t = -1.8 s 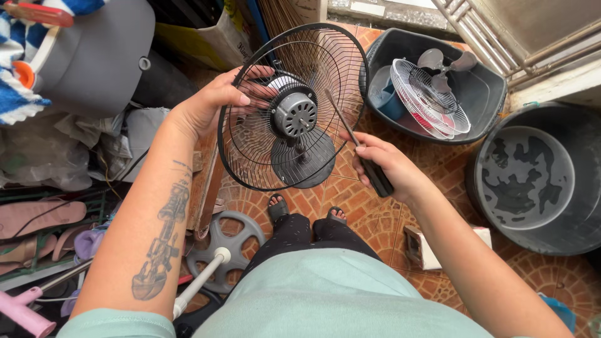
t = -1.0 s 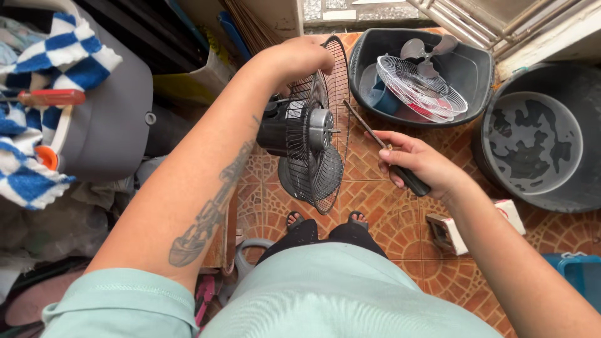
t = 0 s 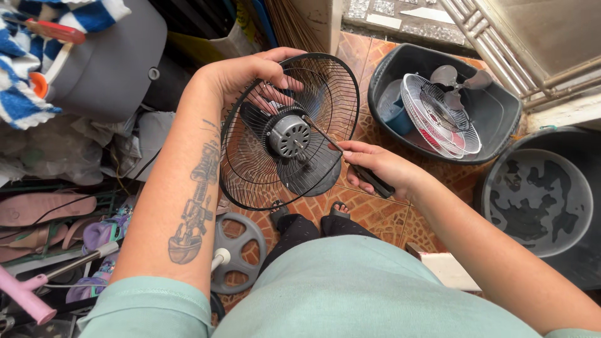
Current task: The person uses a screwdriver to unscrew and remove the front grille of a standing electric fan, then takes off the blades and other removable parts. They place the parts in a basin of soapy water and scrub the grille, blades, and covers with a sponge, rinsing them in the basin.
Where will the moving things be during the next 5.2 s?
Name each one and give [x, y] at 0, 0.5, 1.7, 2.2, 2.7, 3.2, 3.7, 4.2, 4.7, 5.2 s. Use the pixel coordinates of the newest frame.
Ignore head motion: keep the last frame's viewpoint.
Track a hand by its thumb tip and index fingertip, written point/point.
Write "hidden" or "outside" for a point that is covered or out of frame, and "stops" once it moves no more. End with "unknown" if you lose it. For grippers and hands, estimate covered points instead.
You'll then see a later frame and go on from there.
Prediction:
black standing fan with wire rear grille: [289, 136] [288, 136] [286, 132] [296, 131] [298, 136] [298, 135] [306, 133] [306, 146] stops
long black-handled screwdriver: [347, 157] [347, 158] [350, 147] [353, 151] [359, 146] [356, 151] [366, 139] [372, 149] stops
left hand: [281, 84]/[308, 55] [282, 87]/[305, 57] [287, 79]/[306, 50] [290, 52]/[306, 64] [270, 63]/[303, 76] [271, 61]/[300, 75] [289, 85]/[284, 71] [297, 102]/[283, 102] [293, 99]/[278, 99] [296, 100]/[283, 99]
right hand: [346, 154]/[332, 149] [342, 156]/[327, 148] [344, 158]/[341, 147] [344, 134]/[339, 156] [348, 139]/[355, 153] [342, 151]/[346, 162] [360, 138]/[348, 141] [367, 148]/[360, 163] [364, 144]/[373, 154] [365, 149]/[377, 159]

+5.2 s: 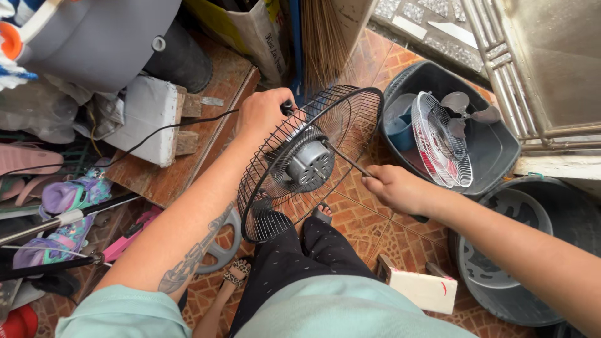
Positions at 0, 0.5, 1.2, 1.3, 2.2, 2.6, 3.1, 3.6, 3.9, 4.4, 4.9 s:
black standing fan with wire rear grille: [307, 162] [310, 158] [310, 163] [311, 163] [308, 166] [309, 167] [302, 164] [311, 166] [307, 156] [312, 151] [306, 115]
long black-handled screwdriver: [375, 181] [377, 169] [371, 193] [371, 191] [373, 195] [379, 194] [372, 186] [388, 191] [477, 124] [410, 130] [406, 182]
left hand: [305, 114]/[292, 109] [305, 112]/[288, 108] [306, 111]/[299, 107] [307, 111]/[299, 105] [304, 113]/[298, 108] [308, 117]/[299, 114] [302, 116]/[292, 113] [309, 115]/[304, 111] [308, 119]/[306, 91] [306, 174]/[286, 125] [251, 62]/[261, 77]
right hand: [365, 181]/[373, 193] [375, 177]/[383, 171] [372, 193]/[352, 195] [371, 191]/[361, 203] [365, 198]/[372, 209] [367, 204]/[376, 207] [370, 198]/[374, 193] [375, 205]/[381, 191] [444, 139]/[453, 126] [402, 135]/[394, 107] [408, 182]/[393, 166]

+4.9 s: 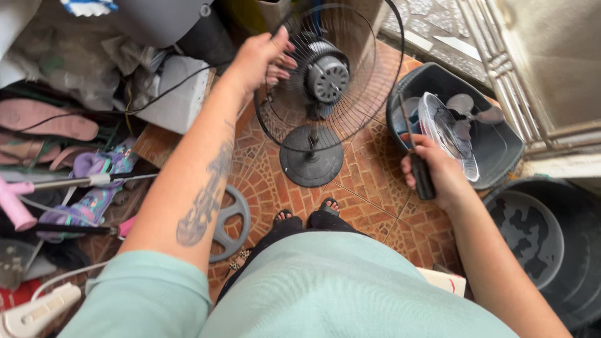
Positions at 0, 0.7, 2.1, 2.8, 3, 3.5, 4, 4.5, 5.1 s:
black standing fan with wire rear grille: [325, 84] [327, 77] [336, 98] [335, 95] [335, 95] [336, 98] [338, 102] [340, 117] [338, 131]
long black-handled screwdriver: [414, 148] [354, 148] [366, 136] [376, 129] [372, 126] [374, 132] [369, 132] [374, 148] [360, 167]
left hand: [283, 30]/[288, 51] [288, 17]/[297, 44] [324, 81]/[329, 73] [322, 95]/[328, 80] [315, 103]/[326, 81] [316, 107]/[326, 85] [308, 49]/[295, 64] [331, 77]/[326, 92] [336, 94]/[335, 100]
right hand: [416, 146]/[402, 135] [349, 170]/[350, 140] [368, 142]/[360, 125] [384, 127]/[365, 114] [372, 133]/[355, 112] [376, 133]/[357, 116] [374, 136]/[356, 117] [381, 143]/[357, 132] [353, 180]/[354, 176]

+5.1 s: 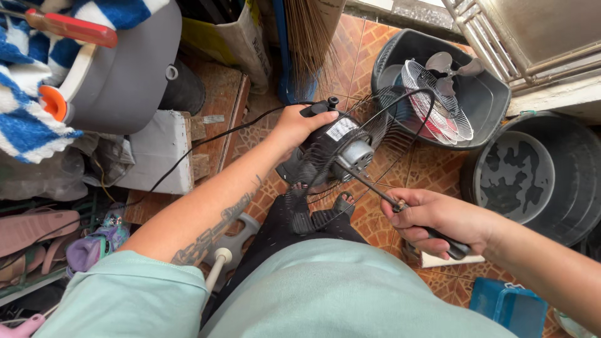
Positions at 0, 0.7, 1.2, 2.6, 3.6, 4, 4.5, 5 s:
black standing fan with wire rear grille: [347, 152] [349, 141] [351, 144] [352, 145] [352, 146] [354, 144] stops
long black-handled screwdriver: [397, 205] [392, 208] [397, 208] [399, 212] [400, 213] [404, 208] [408, 201] [408, 198]
right hand: [395, 222]/[394, 215] [389, 229]/[386, 219] [395, 226]/[394, 215] [400, 223]/[391, 199] [394, 225]/[385, 208] [395, 219]/[389, 202] [397, 217]/[397, 191] [400, 214]/[407, 190]

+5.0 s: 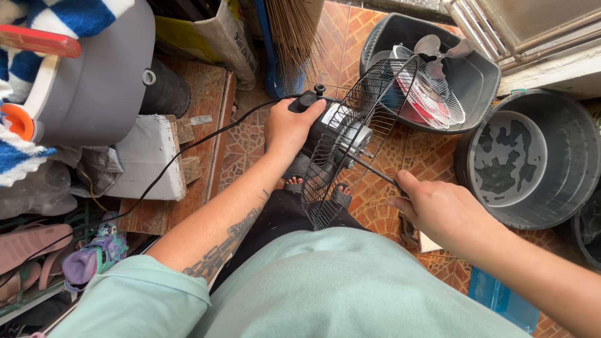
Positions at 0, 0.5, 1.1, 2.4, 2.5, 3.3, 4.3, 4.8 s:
black standing fan with wire rear grille: [347, 137] [345, 138] [346, 137] [341, 132] [341, 135] [346, 132] [341, 129] [332, 129]
long black-handled screwdriver: [401, 187] [400, 191] [410, 183] [395, 185] [400, 181] [407, 178] [392, 185] [381, 187]
left hand: [322, 104]/[311, 107] [319, 106]/[302, 107] [322, 104]/[307, 103] [319, 98]/[302, 97] [320, 99]/[304, 99] [324, 96]/[308, 95] [320, 93]/[309, 93] [308, 89]/[298, 90]
right hand: [393, 204]/[399, 179] [400, 212]/[395, 198] [417, 202]/[409, 177] [397, 210]/[394, 189] [410, 206]/[404, 182] [407, 184]/[384, 183] [394, 175]/[396, 196] [383, 176]/[384, 198]

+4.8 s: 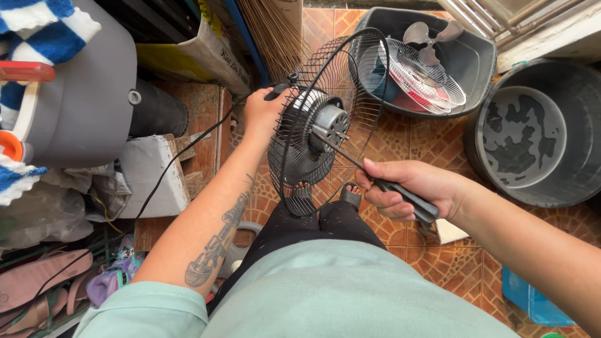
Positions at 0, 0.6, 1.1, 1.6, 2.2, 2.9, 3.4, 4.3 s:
black standing fan with wire rear grille: [321, 126] [318, 124] [321, 122] [320, 126] [323, 119] [322, 117] [314, 113] [314, 123]
long black-handled screwdriver: [369, 173] [364, 175] [367, 169] [373, 167] [369, 159] [365, 156] [410, 140] [439, 202]
left hand: [291, 90]/[284, 94] [290, 88]/[283, 95] [293, 85]/[285, 92] [292, 89]/[281, 93] [296, 83]/[286, 90] [296, 84]/[287, 90] [291, 79]/[257, 101] [274, 106]/[252, 84]
right hand: [369, 161]/[373, 183] [361, 162]/[367, 186] [364, 164]/[371, 180] [371, 190]/[367, 183] [364, 169]/[364, 166] [382, 167]/[368, 147] [406, 161]/[400, 128] [442, 221]/[434, 192]

